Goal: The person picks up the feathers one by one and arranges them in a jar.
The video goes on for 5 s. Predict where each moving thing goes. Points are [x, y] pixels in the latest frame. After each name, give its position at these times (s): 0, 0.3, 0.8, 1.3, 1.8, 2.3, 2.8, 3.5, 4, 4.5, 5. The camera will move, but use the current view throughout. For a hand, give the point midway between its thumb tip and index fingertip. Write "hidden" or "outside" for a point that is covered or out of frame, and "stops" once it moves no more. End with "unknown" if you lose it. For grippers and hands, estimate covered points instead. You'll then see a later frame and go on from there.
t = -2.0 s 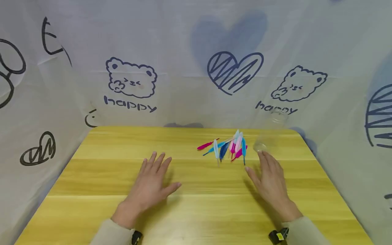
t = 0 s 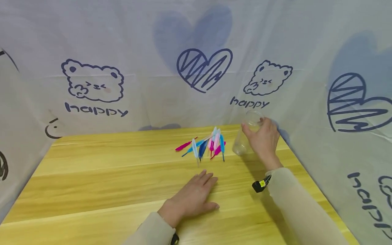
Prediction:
clear plastic jar: [246, 133] [248, 141] [240, 153] [219, 164] [193, 172] [167, 175] [158, 173] [157, 174] [158, 170] stops
left hand: [215, 187] [215, 186] [212, 183] [203, 181] [183, 180] [166, 177] [154, 166] [156, 163] [157, 158] [155, 160] [154, 160]
right hand: [248, 122] [249, 130] [239, 144] [218, 154] [189, 161] [162, 165] [152, 163] [162, 173] [164, 180] [169, 179] [177, 180]

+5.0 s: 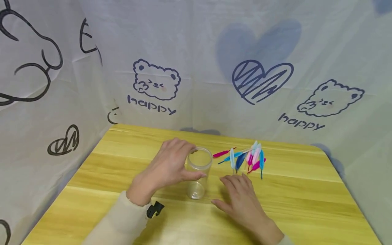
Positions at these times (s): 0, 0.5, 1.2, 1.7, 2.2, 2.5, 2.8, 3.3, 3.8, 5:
turquoise feather: [262, 162] [262, 162] [262, 162] [262, 162] [262, 162] [263, 160] [265, 161] [273, 165] stops
right hand: [214, 186] [235, 192] [254, 174] [254, 171] [258, 173] [254, 171] [257, 172] [267, 177] [272, 166] [275, 171]

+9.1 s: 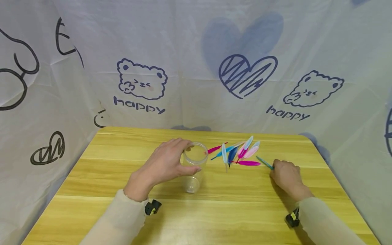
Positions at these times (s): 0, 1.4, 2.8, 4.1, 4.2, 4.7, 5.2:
turquoise feather: [267, 164] [238, 143] [188, 139] [195, 174] stops
right hand: [269, 169] [241, 142] [192, 140] [194, 144] [197, 142] [236, 138] [240, 162]

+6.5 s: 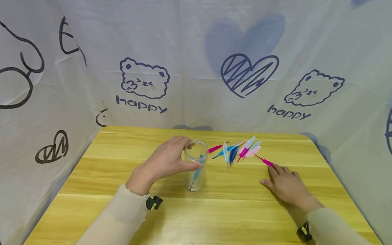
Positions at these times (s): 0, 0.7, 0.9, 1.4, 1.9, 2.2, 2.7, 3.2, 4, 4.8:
magenta feather: [266, 162] [268, 166] [268, 165] [265, 162] [265, 161] [265, 159] [263, 162] [267, 160] [267, 160] [266, 152]
right hand: [259, 171] [241, 174] [243, 169] [264, 160] [268, 159] [267, 162] [267, 163] [267, 164] [266, 160] [266, 152]

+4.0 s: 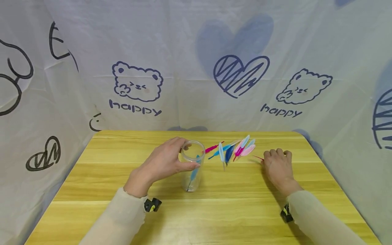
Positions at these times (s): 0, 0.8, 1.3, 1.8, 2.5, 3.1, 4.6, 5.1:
magenta feather: [262, 159] [260, 151] [260, 147] [257, 144] [248, 140] [240, 137] [193, 132] [194, 136]
right hand: [261, 159] [261, 150] [261, 146] [258, 143] [248, 139] [240, 136] [190, 137] [193, 140]

